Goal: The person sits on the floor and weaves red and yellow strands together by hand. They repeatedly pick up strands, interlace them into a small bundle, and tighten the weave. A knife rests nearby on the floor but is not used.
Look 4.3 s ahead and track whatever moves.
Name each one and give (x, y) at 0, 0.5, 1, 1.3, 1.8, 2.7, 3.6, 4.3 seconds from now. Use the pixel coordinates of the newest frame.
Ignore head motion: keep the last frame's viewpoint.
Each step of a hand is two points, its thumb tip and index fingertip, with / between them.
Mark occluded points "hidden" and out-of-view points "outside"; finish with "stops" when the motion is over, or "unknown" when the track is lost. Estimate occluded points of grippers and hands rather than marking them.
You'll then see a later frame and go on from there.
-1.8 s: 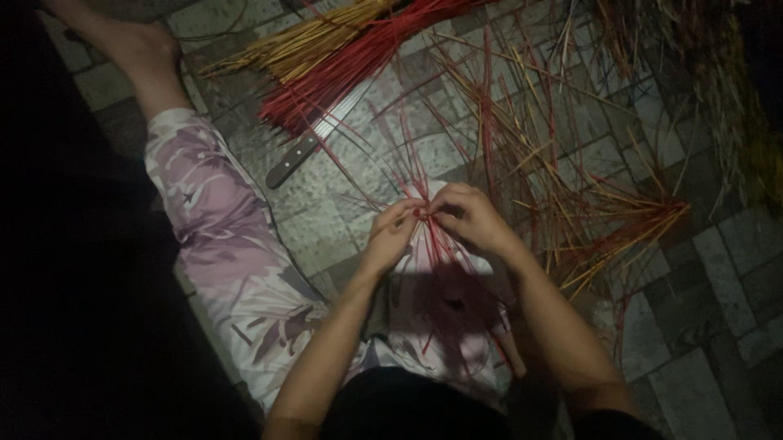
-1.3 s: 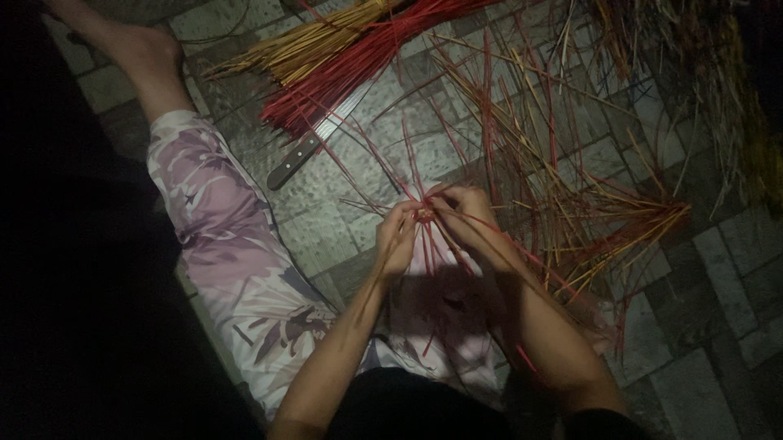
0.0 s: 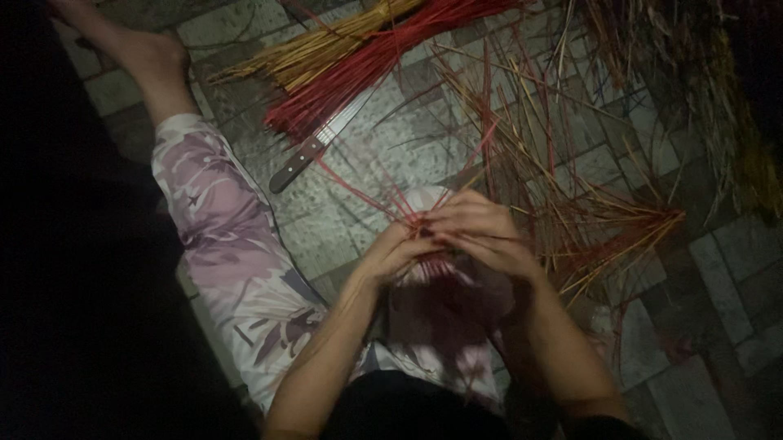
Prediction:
red and yellow woven strand bundle: (420, 227) (413, 237) (416, 246) (415, 248) (410, 252) (385, 225) (392, 239) (403, 226)
left hand: (436, 243)/(445, 229) (455, 232)/(436, 227) (462, 250)/(435, 238) (456, 257)/(420, 237) (439, 249)/(412, 233) (419, 227)/(398, 217) (348, 208)/(377, 205) (354, 158)/(377, 167)
right hand: (444, 242)/(437, 228) (461, 250)/(464, 245) (442, 258)/(441, 252) (466, 250)/(450, 246) (429, 265)/(423, 253) (425, 251)/(415, 255) (409, 252)/(409, 236) (452, 277)/(442, 288)

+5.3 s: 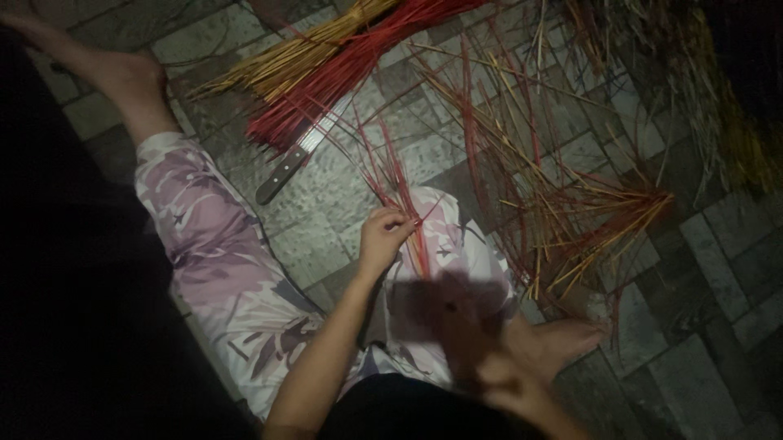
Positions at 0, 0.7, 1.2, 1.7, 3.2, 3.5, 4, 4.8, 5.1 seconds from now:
single yellow strand: hidden (491, 117) (487, 121) (547, 91) (430, 213) (442, 214) hidden hidden hidden
right hand: (430, 299)/(436, 292) (505, 145)/(507, 139) (506, 144)/(508, 138) (584, 122)/(583, 121) (432, 218)/(434, 211) (425, 229)/(424, 217) (427, 202)/(422, 196) (423, 226)/(421, 218) (422, 207)/(420, 201)

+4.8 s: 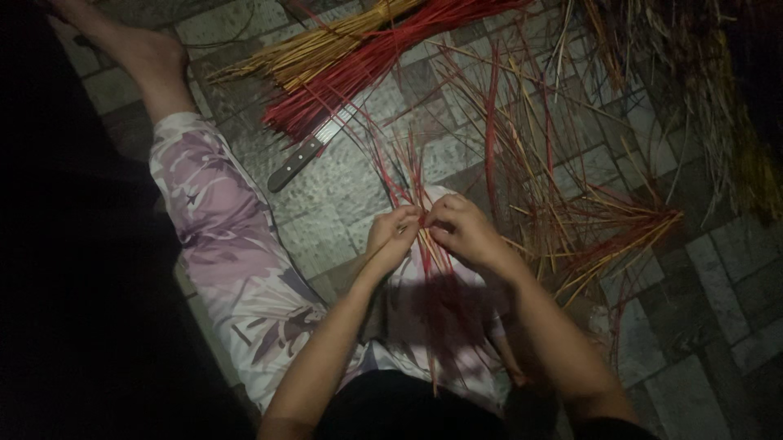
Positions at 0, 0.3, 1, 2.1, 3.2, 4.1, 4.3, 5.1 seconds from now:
red and yellow woven strand bundle: (423, 220) (426, 220) (425, 215) (424, 212) (420, 208) (422, 236) (420, 240) (408, 243)
left hand: (417, 221)/(422, 213) (420, 221)/(420, 215) (415, 219)/(421, 212) (412, 215)/(415, 202) (415, 215)/(426, 212) (447, 238)/(430, 236) (448, 240)/(433, 236) (445, 250)/(409, 235)
right hand: (433, 231)/(431, 222) (433, 212)/(431, 205) (434, 225)/(432, 218) (424, 225)/(434, 167) (428, 208)/(427, 202) (455, 287)/(440, 260) (453, 279)/(457, 261) (449, 263)/(443, 243)

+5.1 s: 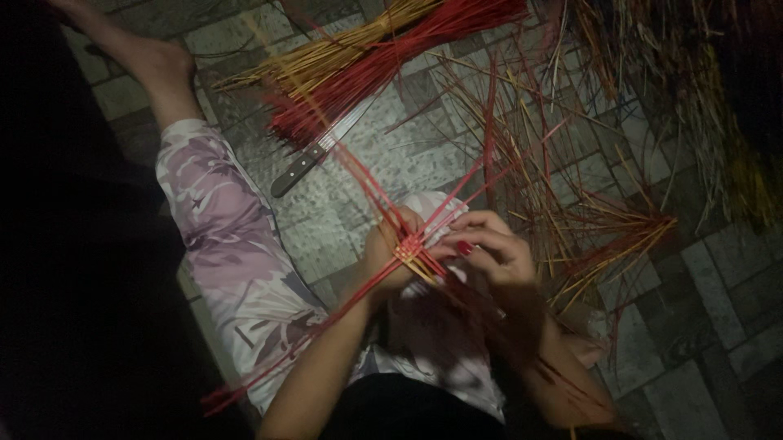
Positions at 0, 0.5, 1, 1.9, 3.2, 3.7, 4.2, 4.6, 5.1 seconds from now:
red and yellow woven strand bundle: (410, 248) (413, 256) (404, 248) (449, 233) (398, 218) (401, 223) (406, 230) (421, 223) (428, 230)
left hand: (447, 255)/(410, 240) (429, 245)/(419, 230) (432, 237)/(418, 234) (470, 255)/(467, 232) (406, 203)/(406, 203) (375, 183)/(389, 189) (361, 170)/(380, 180) (426, 233)/(414, 221) (434, 230)/(425, 230)
right hand: (451, 267)/(445, 248) (427, 255)/(423, 249) (440, 265)/(435, 231) (460, 277)/(445, 292) (443, 247)/(420, 230) (451, 272)/(441, 273) (464, 305)/(453, 298) (443, 304)/(441, 287) (526, 178)/(528, 177)

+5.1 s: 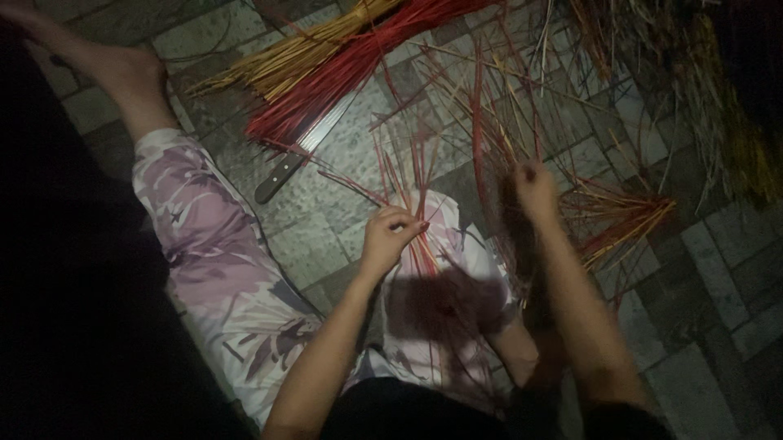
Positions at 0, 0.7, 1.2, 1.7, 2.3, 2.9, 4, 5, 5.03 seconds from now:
red and yellow woven strand bundle: (418, 227) (415, 219) (409, 218) (399, 209) (403, 213) (403, 211) (406, 218) stops
single yellow strand: (507, 144) (510, 154) (419, 215) (434, 203) (418, 208) hidden hidden hidden hidden
left hand: (424, 227)/(415, 227) (412, 222)/(410, 218) (406, 226)/(409, 216) (389, 216)/(393, 207) (399, 218)/(398, 210) (396, 217)/(399, 209) (400, 218)/(399, 206) (399, 219)/(404, 212) (398, 219)/(404, 212)
right hand: (517, 168)/(519, 166) (522, 171)/(521, 165) (430, 215)/(432, 208) (461, 206)/(463, 199) (418, 214)/(419, 207) (415, 214)/(419, 208) (415, 219)/(414, 211) (416, 228)/(413, 218) (415, 227)/(413, 218)

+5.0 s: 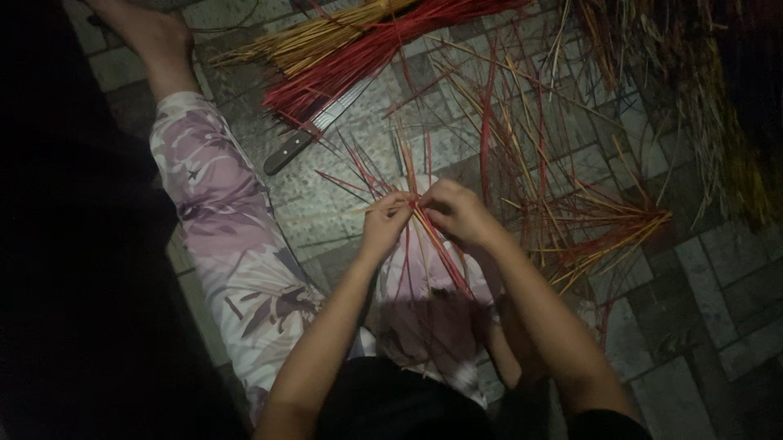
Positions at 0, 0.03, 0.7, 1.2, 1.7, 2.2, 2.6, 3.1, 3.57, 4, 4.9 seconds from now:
left hand: (410, 205)/(416, 199) (410, 205)/(415, 199) (413, 207)/(416, 201) (414, 207)/(418, 200) (409, 208)/(413, 202) (409, 206)/(417, 198) (409, 205)/(407, 201) (413, 205)/(413, 201) (418, 207)/(417, 201) (416, 208)/(418, 204) (427, 230)/(433, 211)
right hand: (427, 213)/(425, 204) (427, 212)/(426, 203) (431, 193)/(429, 188) (429, 204)/(436, 199) (429, 194)/(428, 189) (424, 211)/(425, 202) (423, 192)/(428, 184) (425, 204)/(426, 199) (430, 200)/(432, 194) (431, 195)/(428, 192) (430, 220)/(427, 208)

